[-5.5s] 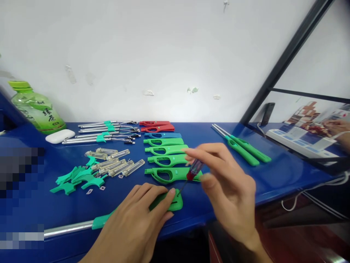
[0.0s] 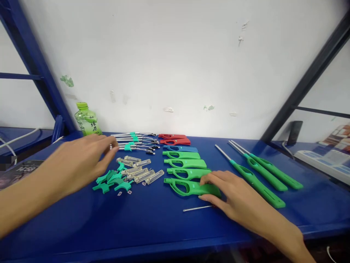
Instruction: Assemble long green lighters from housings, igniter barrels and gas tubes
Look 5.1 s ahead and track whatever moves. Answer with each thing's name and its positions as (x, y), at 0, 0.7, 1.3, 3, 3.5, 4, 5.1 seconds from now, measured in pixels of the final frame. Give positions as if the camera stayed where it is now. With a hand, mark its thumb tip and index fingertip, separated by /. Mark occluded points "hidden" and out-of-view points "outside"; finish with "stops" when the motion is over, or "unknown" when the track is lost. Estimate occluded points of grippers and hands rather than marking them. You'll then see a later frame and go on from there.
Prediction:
open green housing half: (192, 190) (186, 191) (186, 192) (181, 218) (182, 220) stops
green housing cover half: (194, 187) (188, 187) (227, 175) stops
metal igniter barrel with teal collar: (127, 148) (127, 147) (127, 148) hidden hidden hidden (132, 220)
right hand: (199, 195)/(199, 188) (193, 192)/(195, 188) (227, 173)/(230, 175) (197, 221)/(202, 225) (197, 222)/(195, 213) (197, 222)/(196, 216) (182, 211)/(177, 210)

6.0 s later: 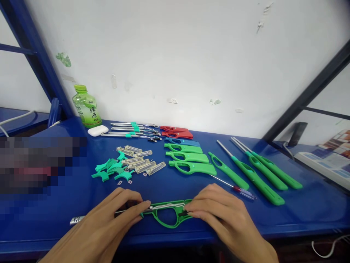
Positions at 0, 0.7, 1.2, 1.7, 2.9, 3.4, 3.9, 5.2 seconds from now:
open green housing half: (179, 213) (179, 213) (180, 213) (180, 214) (187, 213) (188, 214) (187, 214) (186, 211)
metal igniter barrel with teal collar: (132, 210) (132, 210) (134, 211) (134, 211) (106, 216) (106, 216) (110, 212) (111, 210)
teal plastic trigger: hidden hidden hidden (113, 177) (177, 216) (177, 216) (175, 214) (175, 211)
left hand: (127, 215)/(153, 201) (127, 215)/(150, 201) (112, 185)/(126, 178) (120, 172)/(120, 170) (154, 210)/(171, 214) (152, 207)/(172, 210) (148, 205)/(170, 209) (150, 203)/(171, 206)
right hand: (192, 211)/(184, 212) (187, 217)/(188, 217) (189, 215)/(187, 215) (189, 214)/(186, 215) (189, 212)/(189, 217) (189, 216)/(189, 220) (194, 202)/(184, 203) (188, 195)/(179, 193)

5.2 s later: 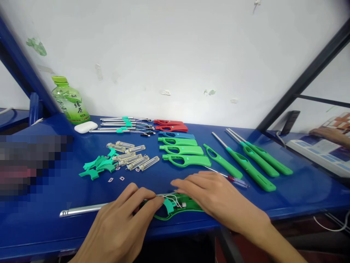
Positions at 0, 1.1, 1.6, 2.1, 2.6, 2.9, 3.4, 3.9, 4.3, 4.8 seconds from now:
metal igniter barrel with teal collar: (101, 208) (101, 205) (101, 208) (103, 208) (105, 208) (119, 204) (122, 205) (122, 206) stops
left hand: (142, 199)/(165, 200) (138, 196)/(166, 197) (159, 208)/(166, 206) (155, 211)/(164, 203) (158, 209)/(165, 207) (141, 203)/(152, 197) (128, 208)/(137, 206) (128, 207)/(136, 208) (150, 194)/(154, 192) (146, 197)/(155, 196)
right hand: (182, 188)/(173, 186) (184, 206)/(180, 206) (183, 207)/(179, 208) (183, 202)/(179, 211) (181, 211)/(181, 216) (181, 211)/(178, 209) (182, 212)/(179, 210) (183, 212)/(179, 210) (189, 199)/(177, 199) (168, 195)/(161, 199)

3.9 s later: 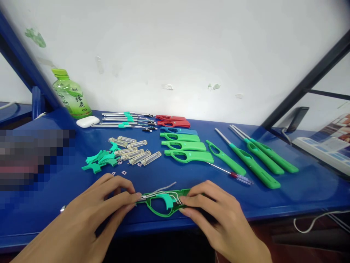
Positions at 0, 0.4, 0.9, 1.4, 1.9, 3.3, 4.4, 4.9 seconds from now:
left hand: (129, 201)/(138, 201) (152, 188)/(156, 187) (148, 191)/(157, 191) (148, 194)/(158, 192) (149, 191)/(158, 190) (148, 190)/(160, 189) (147, 192)/(162, 191) (147, 191)/(164, 188)
right hand: (185, 207)/(180, 205) (191, 194)/(178, 194) (170, 190)/(163, 194) (168, 190)/(161, 192) (166, 189)/(160, 191) (175, 183)/(169, 188) (173, 177)/(170, 182) (173, 177)/(170, 182)

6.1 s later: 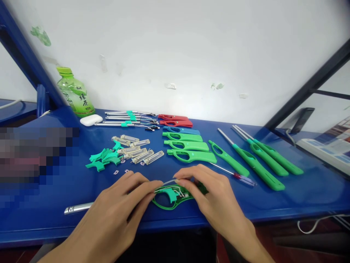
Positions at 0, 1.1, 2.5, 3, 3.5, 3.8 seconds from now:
metal igniter barrel with teal collar: (129, 199) (73, 213) stops
clear gas tube: (154, 157) (150, 159) (182, 185) stops
small metal clip: hidden (127, 172) (161, 172) (165, 181) stops
left hand: (152, 189)/(165, 185) (126, 167)/(127, 167) (165, 168)/(159, 175) (170, 176)/(164, 184) (175, 178)/(165, 188) (179, 185)/(160, 197)
right hand: (179, 178)/(174, 182) (166, 154)/(157, 158) (171, 183)/(177, 183) (173, 180)/(179, 186) (175, 179)/(180, 188) (176, 179)/(178, 189)

